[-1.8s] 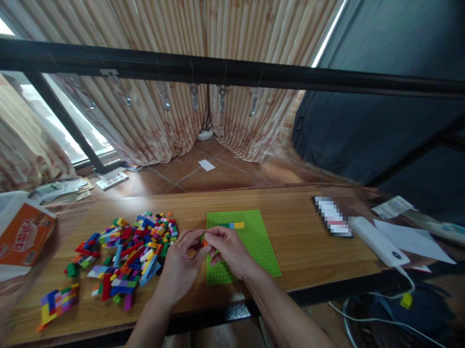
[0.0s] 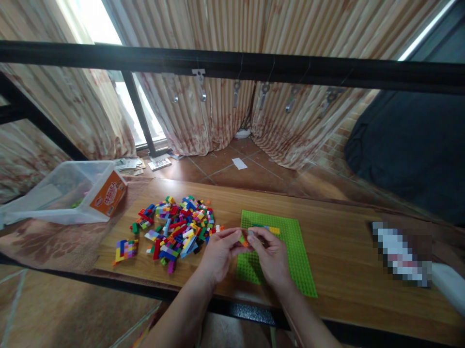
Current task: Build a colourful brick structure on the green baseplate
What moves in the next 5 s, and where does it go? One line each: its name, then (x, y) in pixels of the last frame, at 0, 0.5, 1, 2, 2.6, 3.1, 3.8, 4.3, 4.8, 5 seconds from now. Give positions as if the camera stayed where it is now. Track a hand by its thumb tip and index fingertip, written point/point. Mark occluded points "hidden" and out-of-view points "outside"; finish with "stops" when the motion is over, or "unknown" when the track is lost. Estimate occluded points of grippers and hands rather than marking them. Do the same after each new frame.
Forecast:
grey brick: (250, 233) (290, 224) (284, 230) (281, 235) (255, 237) (255, 235) (255, 236) (255, 236) hidden hidden
orange square brick: (245, 244) (238, 237) hidden hidden hidden hidden hidden hidden (251, 237) (253, 241)
small lime green brick: (242, 239) (231, 241) hidden hidden hidden hidden hidden hidden hidden hidden
left hand: (246, 233)/(246, 233) (239, 230)/(240, 227) (248, 231)/(245, 243) (247, 237)/(246, 244) (249, 231)/(248, 247) (253, 234)/(258, 244) (256, 239)/(257, 239) (246, 226)/(251, 241) (256, 238)/(255, 231) (258, 240)/(256, 231)
right hand: (247, 237)/(245, 234) (287, 227)/(286, 221) (281, 233)/(282, 228) (279, 240)/(275, 235) (258, 235)/(256, 231) (257, 240)/(253, 233) (257, 240)/(250, 238) (258, 240)/(253, 233) (261, 243)/(254, 235) (254, 248)/(249, 236)

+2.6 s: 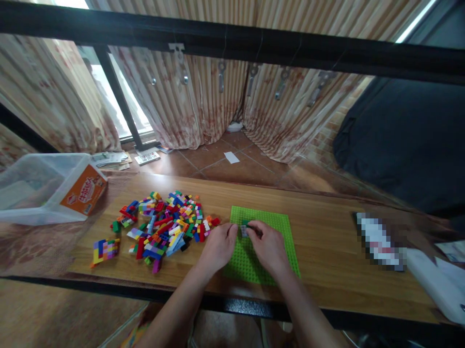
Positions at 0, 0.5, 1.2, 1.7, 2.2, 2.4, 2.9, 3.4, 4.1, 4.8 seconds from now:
orange square brick: hidden hidden hidden hidden (240, 233) (241, 236) (236, 241) (216, 243) stops
small lime green brick: hidden hidden hidden hidden hidden hidden hidden (199, 222) (216, 234) (216, 234)
left hand: (238, 226)/(237, 242) (242, 229)/(247, 238) (245, 234)/(246, 234) (235, 221)/(240, 236) (245, 233)/(245, 226) (246, 235)/(245, 226) (223, 228)/(228, 221) (201, 230)/(208, 211) (199, 232)/(209, 232) (112, 232)/(99, 216)
right hand: (247, 230)/(245, 225) (247, 235)/(243, 228) (246, 234)/(239, 233) (247, 235)/(242, 228) (250, 238)/(243, 230) (243, 244)/(238, 232) (235, 246)/(232, 237) (218, 250)/(215, 237) (222, 248)/(221, 239) (221, 247)/(221, 240)

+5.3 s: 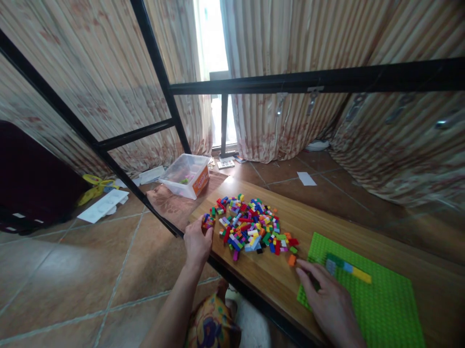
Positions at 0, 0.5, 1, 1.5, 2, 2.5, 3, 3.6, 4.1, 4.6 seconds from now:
yellow, blue and pink brick assembly: (207, 222) (195, 213) (213, 209) (314, 249) (328, 258) (330, 268) (324, 267) (314, 258) (321, 272) (318, 265)
left hand: (210, 227)/(205, 216) (198, 210)/(191, 204) (215, 205)/(210, 200) (314, 235)/(314, 254) (334, 254)/(332, 269) (329, 253)/(325, 267) (318, 247)/(313, 262) (306, 242)/(307, 258) (318, 253)/(313, 270) (301, 238)/(303, 256)
right hand: (299, 271)/(295, 264) (301, 272)/(295, 266) (300, 274)/(294, 268) (330, 260)/(315, 250) (341, 258)/(324, 258) (344, 257)/(325, 260) (339, 254)/(323, 256) (324, 252)/(316, 257) (330, 251)/(321, 263) (329, 249)/(312, 253)

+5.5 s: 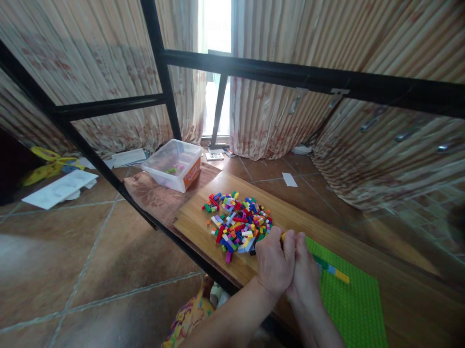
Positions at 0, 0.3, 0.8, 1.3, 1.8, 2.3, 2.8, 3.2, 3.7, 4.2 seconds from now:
yellow, blue and pink brick assembly: (284, 237) (273, 226) (235, 207) hidden hidden hidden hidden hidden hidden hidden
yellow brick: hidden hidden (234, 195) (234, 195) (243, 193) (301, 281) (354, 315) (390, 317) (334, 285) (320, 277)
dark green brick: hidden hidden (232, 194) (232, 194) (240, 191) (303, 267) (352, 300) (362, 298) hidden hidden
left hand: (290, 233)/(290, 245) (279, 224)/(279, 232) (231, 209)/(233, 207) (220, 207)/(223, 204) (225, 201)/(228, 200) (307, 280)/(311, 269) (361, 316)/(353, 295) (369, 308)/(354, 290) (308, 261)/(307, 262) (311, 277)/(316, 283)
right hand: (300, 233)/(282, 245) (280, 217)/(273, 231) (234, 205)/(237, 212) (241, 203)/(240, 207) (244, 188)/(240, 188) (300, 269)/(291, 265) (353, 299)/(338, 301) (401, 315)/(373, 301) (337, 290)/(331, 285) (316, 286)/(316, 288)

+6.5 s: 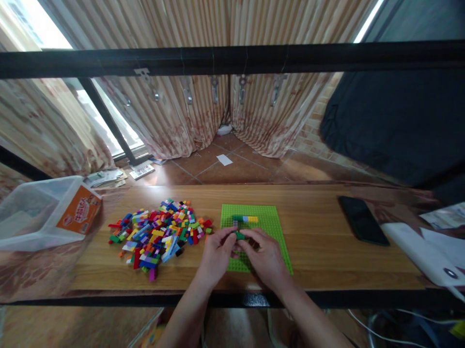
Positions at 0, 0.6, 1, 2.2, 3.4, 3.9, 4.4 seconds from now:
left hand: (239, 235)/(240, 230) (230, 237)/(230, 229) (237, 236)/(231, 228) (237, 238)/(230, 227) (235, 237)/(235, 232) (235, 246)/(236, 233) (236, 242)/(236, 233)
right hand: (240, 241)/(236, 235) (247, 243)/(243, 238) (246, 243)/(243, 238) (247, 242)/(243, 238) (246, 243)/(245, 238) (247, 238)/(247, 239) (244, 239)/(248, 241)

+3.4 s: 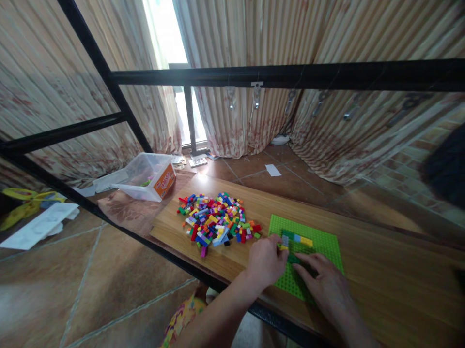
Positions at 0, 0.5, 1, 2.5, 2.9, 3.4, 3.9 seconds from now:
left hand: (286, 251)/(285, 245) (282, 260)/(286, 247) (285, 257)/(286, 248) (191, 215)/(191, 201) (194, 210)/(197, 199) (193, 209)/(195, 204) (197, 204)/(195, 199)
right hand: (294, 263)/(292, 257) (298, 258)/(295, 259) (294, 257)/(295, 262) (302, 263)/(298, 261) (301, 260)/(298, 259) (302, 260)/(299, 260) (302, 252)/(300, 256)

